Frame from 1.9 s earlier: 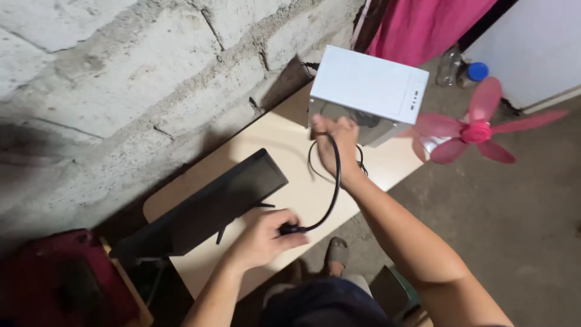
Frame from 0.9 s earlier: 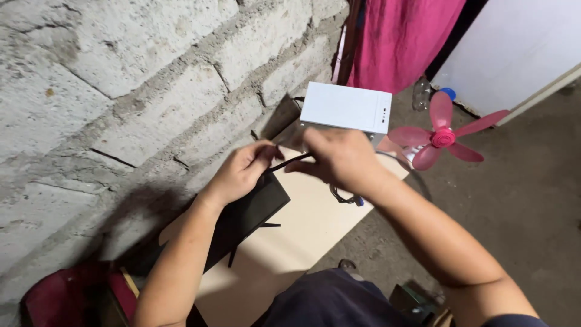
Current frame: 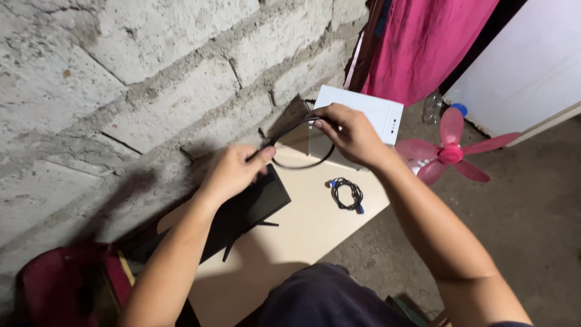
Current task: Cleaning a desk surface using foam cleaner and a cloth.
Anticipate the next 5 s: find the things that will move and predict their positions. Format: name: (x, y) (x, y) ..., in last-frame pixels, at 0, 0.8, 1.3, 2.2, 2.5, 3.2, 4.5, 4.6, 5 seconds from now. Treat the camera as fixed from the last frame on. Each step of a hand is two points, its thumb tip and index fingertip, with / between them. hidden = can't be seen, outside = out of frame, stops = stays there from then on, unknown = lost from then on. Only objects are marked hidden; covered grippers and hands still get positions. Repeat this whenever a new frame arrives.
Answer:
black power cable: (298, 141) (296, 150) (297, 148) (257, 141) (280, 167) (302, 185) (296, 180) (302, 187) (307, 178)
left hand: (272, 154)/(260, 166) (273, 167)/(288, 165) (273, 157)/(270, 143) (232, 118)/(264, 102) (258, 148)/(287, 176) (286, 163)/(301, 177) (284, 203)/(292, 180) (271, 196)/(286, 175) (265, 152)/(298, 174)
right hand: (316, 125)/(313, 116) (325, 128)/(308, 108) (313, 134)/(308, 119) (302, 205)/(295, 189) (293, 153)/(302, 135) (309, 169)/(301, 155) (322, 188)/(340, 146) (342, 179)/(322, 147) (346, 150)/(331, 170)

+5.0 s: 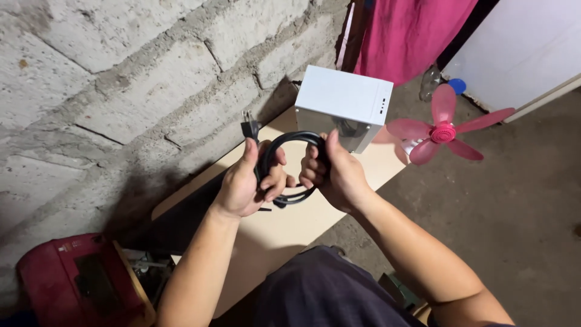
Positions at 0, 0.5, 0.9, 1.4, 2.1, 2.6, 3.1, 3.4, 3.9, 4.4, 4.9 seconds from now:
black power cable: (290, 165) (290, 163) (291, 163) (303, 201) (333, 179) (372, 224) (413, 286) (434, 306) (398, 304) (400, 312) (401, 307)
coiled VGA cable with blue plugs: (323, 176) (323, 176) (323, 176) (323, 176) (356, 148) (442, 204) (531, 305) outside (480, 323) (467, 323) (459, 321)
left hand: (245, 141)/(281, 162) (282, 158)/(284, 135) (283, 158)/(267, 127) (298, 189)/(284, 174) (334, 172)/(327, 173) (388, 218)/(381, 207) (450, 294)/(442, 274) (472, 318)/(463, 298) (437, 323)/(428, 307) (440, 325)/(425, 309) (432, 312)/(427, 317)
right hand: (329, 134)/(315, 155) (324, 124)/(311, 148) (306, 138)/(303, 143) (319, 187)/(322, 183) (350, 168)/(360, 159) (402, 221)/(400, 223) (465, 299)/(472, 298) (495, 326)/(506, 326) outside/(468, 325) outside/(456, 326) (452, 313)/(455, 306)

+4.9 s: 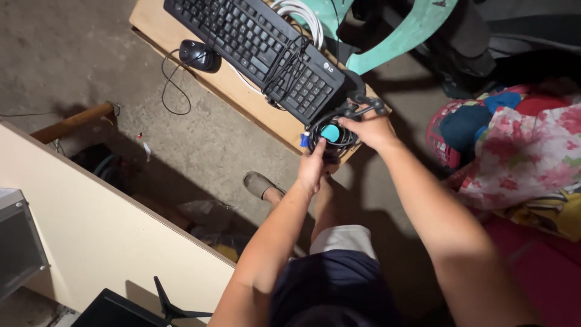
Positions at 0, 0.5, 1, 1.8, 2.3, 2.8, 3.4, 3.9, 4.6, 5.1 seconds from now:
black power cable: (332, 136) (356, 144) (399, 236) stops
coiled VGA cable with blue plugs: (330, 136) (359, 144) (378, 249) stops
black computer monitor: (118, 312) (118, 312) (118, 312) (118, 312) outside outside outside outside hidden hidden
left hand: (322, 138)/(328, 144) (336, 161)/(314, 149) (247, 199)/(245, 181) outside outside outside outside outside outside unknown
right hand: (343, 120)/(349, 102) (390, 161)/(410, 146) (377, 223)/(376, 215) outside outside outside unknown

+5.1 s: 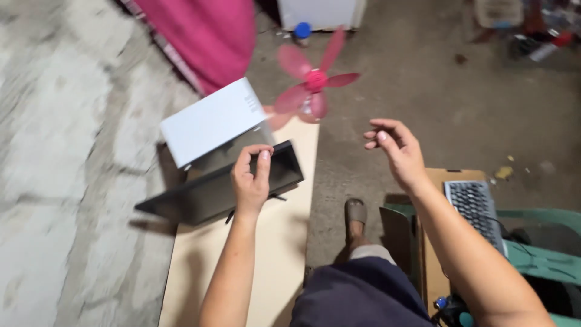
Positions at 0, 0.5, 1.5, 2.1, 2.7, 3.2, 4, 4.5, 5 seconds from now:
yellow foam cleaner spray can: hidden hidden outside outside outside outside (350, 249) (532, 213) outside
pink floral cloth: hidden hidden outside outside outside outside (293, 170) (397, 153) (559, 77)
left hand: (265, 153)/(267, 151) (400, 80)/(400, 79) (361, 29)/(357, 30) (359, 129)/(354, 132) (281, 162)/(275, 167) (321, 267)/(327, 313) (347, 217)/(353, 258) (513, 187)/(537, 217) outside
right hand: (381, 137)/(375, 126) (522, 71)/(514, 62) outside (369, 81)/(360, 81) (266, 81)/(255, 83) (254, 201)/(240, 207) (292, 142)/(284, 157) (447, 105)/(440, 139) outside

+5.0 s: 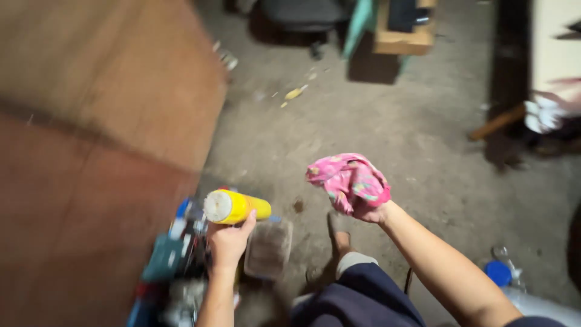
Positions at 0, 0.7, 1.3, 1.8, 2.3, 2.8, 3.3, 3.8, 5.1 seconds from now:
yellow foam cleaner spray can: (236, 207) (421, 125) (533, 48) (505, 63) (483, 104) (517, 128) stops
pink floral cloth: (350, 182) (437, 232) (527, 284) (459, 252) (438, 241) (457, 221) (562, 169) outside (517, 54)
left hand: (255, 205)/(239, 195) (355, 187)/(342, 171) (437, 141)/(428, 116) (452, 126)/(444, 108) (454, 146)/(454, 132) (441, 159)/(434, 152) (541, 68)/(549, 70) (554, 46)/(570, 24) outside
right hand: (333, 182)/(323, 169) (434, 196)/(443, 166) outside outside/(559, 148) (517, 179)/(506, 174) (523, 136)/(511, 133) outside outside (533, 63)/(531, 58)

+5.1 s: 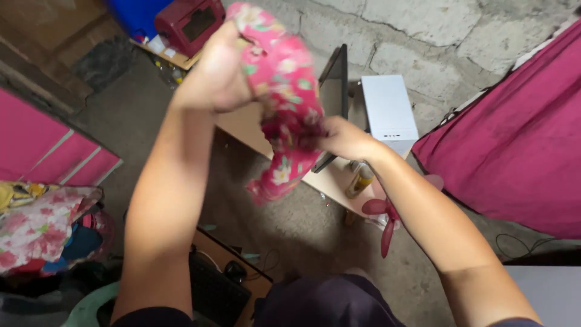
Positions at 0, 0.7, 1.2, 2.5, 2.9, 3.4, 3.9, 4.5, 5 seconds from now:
pink floral cloth: (283, 100) (267, 139) (229, 46) (246, 25) (237, 17) (264, 18) (269, 77) (263, 79) (271, 104)
left hand: (249, 17)/(282, 37) (243, 113)/(247, 113) (206, 51)/(202, 26) (240, 3)/(246, 10) outside/(242, 2) (251, 12)/(255, 9) (243, 72)/(248, 70) (250, 61)/(253, 59) (247, 60)/(248, 61)
right hand: (313, 142)/(304, 127) (276, 99)/(274, 90) (243, 44)/(247, 43) (272, 16)/(272, 23) (263, 10)/(260, 17) (275, 34)/(277, 38) (258, 95)/(267, 91) (242, 77)/(258, 69) (260, 104)/(274, 101)

